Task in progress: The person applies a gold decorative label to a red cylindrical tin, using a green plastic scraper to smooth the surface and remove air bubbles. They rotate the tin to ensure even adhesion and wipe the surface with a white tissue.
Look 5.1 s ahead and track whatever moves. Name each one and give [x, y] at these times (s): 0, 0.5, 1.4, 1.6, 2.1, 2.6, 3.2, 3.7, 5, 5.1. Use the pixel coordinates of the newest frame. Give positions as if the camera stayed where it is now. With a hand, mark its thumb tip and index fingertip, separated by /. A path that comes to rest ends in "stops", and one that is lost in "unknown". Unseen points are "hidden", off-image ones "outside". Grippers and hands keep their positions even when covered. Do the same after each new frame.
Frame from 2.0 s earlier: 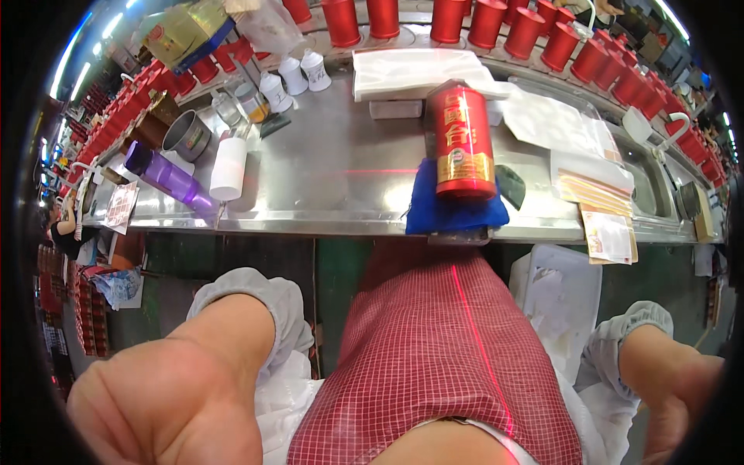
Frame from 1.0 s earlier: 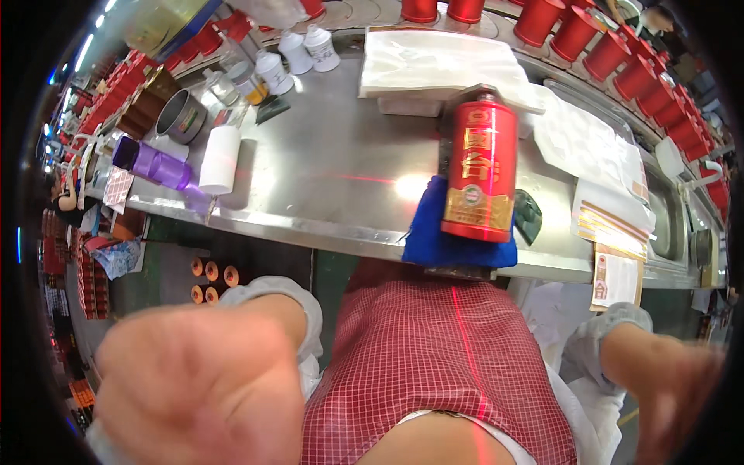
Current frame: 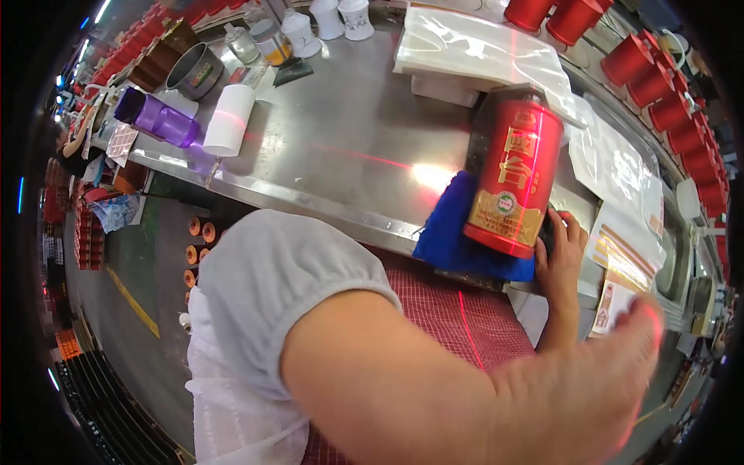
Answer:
green plastic scraper: [548, 230] [549, 231] [545, 228] [543, 229] [544, 228] [546, 230] [559, 243] [558, 209] [559, 242] [558, 238]
left hand: [581, 380]/[603, 349] [580, 401]/[604, 374] [563, 366]/[575, 345] [590, 400]/[619, 380] [583, 414]/[617, 400] [590, 414]/[634, 403] [532, 257]/[540, 170] [508, 259]/[504, 169] [493, 248]/[483, 190] [482, 249]/[484, 223]
right hand: [537, 240]/[553, 211] [540, 244]/[557, 219] [531, 243]/[558, 219] [532, 243]/[562, 217] [537, 239]/[563, 216] [539, 240]/[563, 218] [560, 239]/[573, 231] [549, 232]/[563, 213] [553, 251]/[558, 233] [561, 235]/[562, 223]

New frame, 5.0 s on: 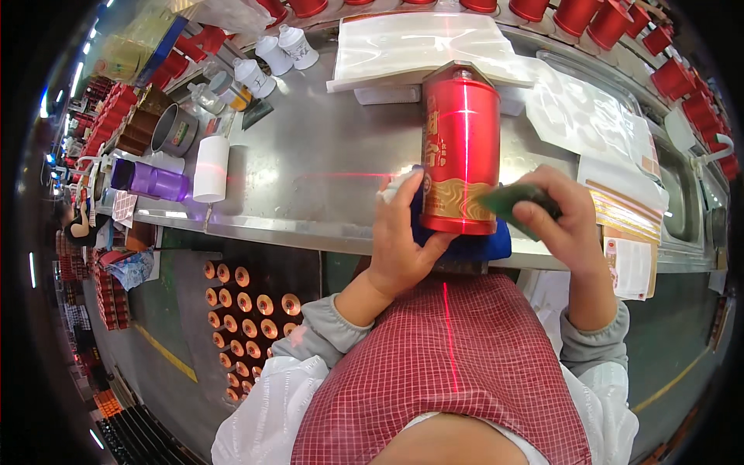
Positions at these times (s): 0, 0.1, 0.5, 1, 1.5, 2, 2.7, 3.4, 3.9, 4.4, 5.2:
green plastic scraper: [515, 206] [516, 201] [486, 258] [492, 242] [501, 229] [514, 194] [514, 205] [506, 169] [502, 190] [500, 198] [518, 162]
left hand: [453, 231]/[422, 181] [443, 236]/[431, 211] [465, 231]/[442, 165] [462, 237]/[425, 168] [463, 236]/[418, 164] [467, 237]/[420, 162] [463, 238]/[420, 163] [465, 239]/[418, 162] [465, 236]/[419, 160] [455, 232]/[414, 167] [466, 236]/[436, 168]
right hand: [510, 216]/[511, 197] [517, 197]/[517, 185] [499, 246]/[496, 223] [498, 224]/[496, 207] [502, 221]/[501, 205] [502, 212]/[504, 192] [505, 215]/[505, 200] [502, 195]/[501, 174] [507, 206]/[509, 186] [503, 216]/[505, 195] [501, 202]/[503, 177]

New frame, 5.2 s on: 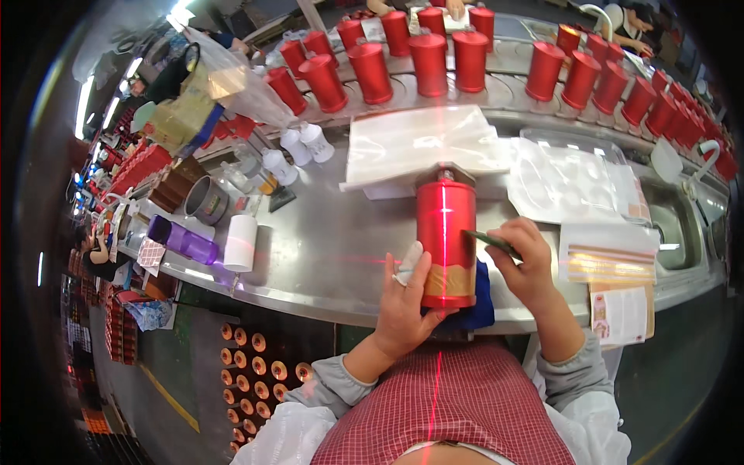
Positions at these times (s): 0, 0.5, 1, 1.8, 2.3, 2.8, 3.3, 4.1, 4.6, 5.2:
green plastic scraper: [493, 243] [500, 265] hidden hidden [525, 273] [538, 278] [457, 326] [378, 323] [376, 328] [409, 332]
left hand: [454, 309]/[425, 255] [449, 309]/[418, 257] [467, 356]/[472, 318] [554, 404]/[568, 379] [541, 412]/[546, 386] [494, 321]/[480, 280] [450, 335]/[462, 313] [362, 325]/[371, 304] [362, 330]/[371, 311] [398, 338]/[409, 318]
right hand: [481, 278]/[480, 258] [494, 270]/[498, 265] [523, 270]/[523, 263] unknown

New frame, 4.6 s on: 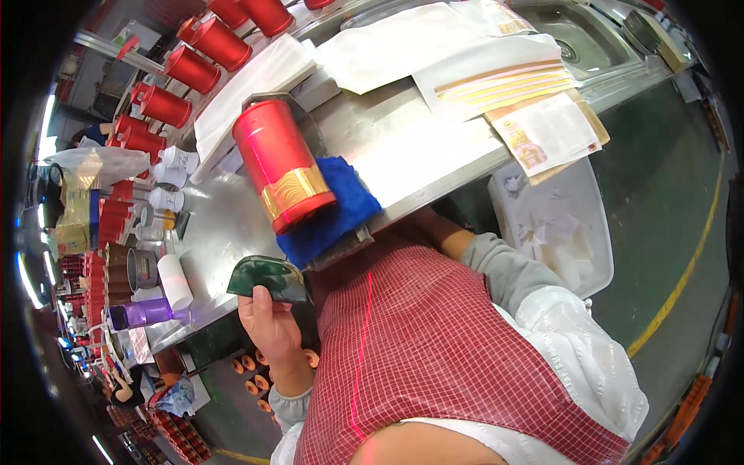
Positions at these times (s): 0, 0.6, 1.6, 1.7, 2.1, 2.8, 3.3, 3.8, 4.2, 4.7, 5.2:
green plastic scraper: [269, 279] [294, 266] [332, 257] [337, 255] [343, 259] [355, 250] [346, 251] [363, 246] [365, 253] [377, 163] [320, 192]
left hand: [254, 287]/[255, 266] [285, 277]/[289, 252] [323, 262]/[335, 239] [328, 264]/[339, 240] [334, 263]/[348, 241] [349, 257]/[359, 231] [337, 261]/[347, 234] [357, 253]/[366, 226] [363, 264]/[367, 239] [334, 249]/[287, 216] [330, 214]/[254, 181]
right hand: [363, 207]/[357, 190] [523, 300]/[525, 287] unknown

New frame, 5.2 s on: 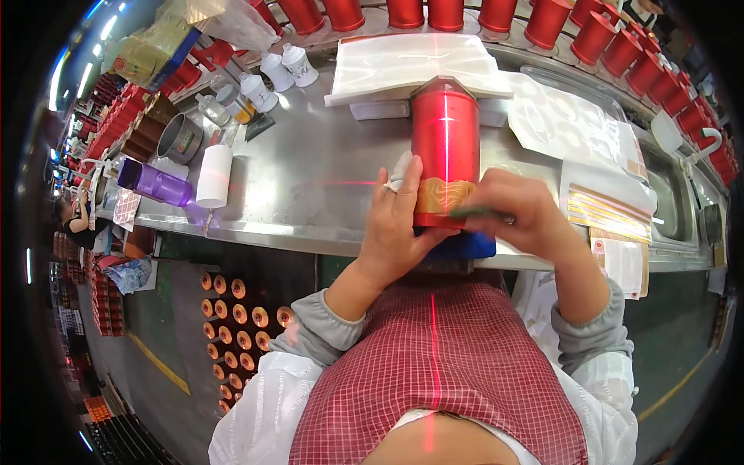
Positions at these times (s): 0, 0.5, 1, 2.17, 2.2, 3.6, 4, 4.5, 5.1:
green plastic scraper: [481, 214] [487, 207] [486, 186] [489, 145] [486, 146] [480, 143] [487, 152] [487, 182] [493, 197]
left hand: [455, 228]/[412, 153] [454, 232]/[408, 157] [447, 245]/[430, 199] [436, 194]/[415, 143] [437, 194]/[415, 143] [433, 196]/[419, 148] [435, 196]/[421, 149] [434, 196]/[418, 149] [430, 206]/[451, 199]
right hand: [473, 210]/[470, 191] [480, 217]/[476, 198] [486, 194]/[490, 181] [484, 151]/[477, 133] [483, 153]/[475, 135] [473, 151]/[463, 137] [475, 158]/[464, 144] [481, 170]/[479, 159] [487, 183]/[491, 173]

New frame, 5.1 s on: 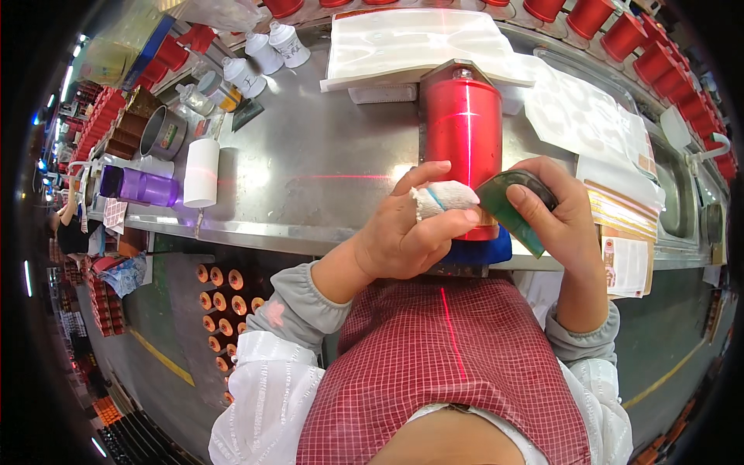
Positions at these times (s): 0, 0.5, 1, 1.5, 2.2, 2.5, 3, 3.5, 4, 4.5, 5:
green plastic scraper: [515, 207] [509, 208] [508, 209] [510, 220] [514, 235] [505, 241] [506, 247] [509, 237] [524, 237] [530, 232] [520, 140]
left hand: [447, 215]/[475, 217] [439, 215]/[469, 214] [439, 212]/[472, 208] [439, 212]/[471, 209] [441, 227]/[433, 196] [441, 231]/[430, 201] [442, 231]/[431, 201] [437, 218]/[431, 194] [460, 219]/[471, 162] [446, 229]/[455, 176] [442, 273]/[442, 227]

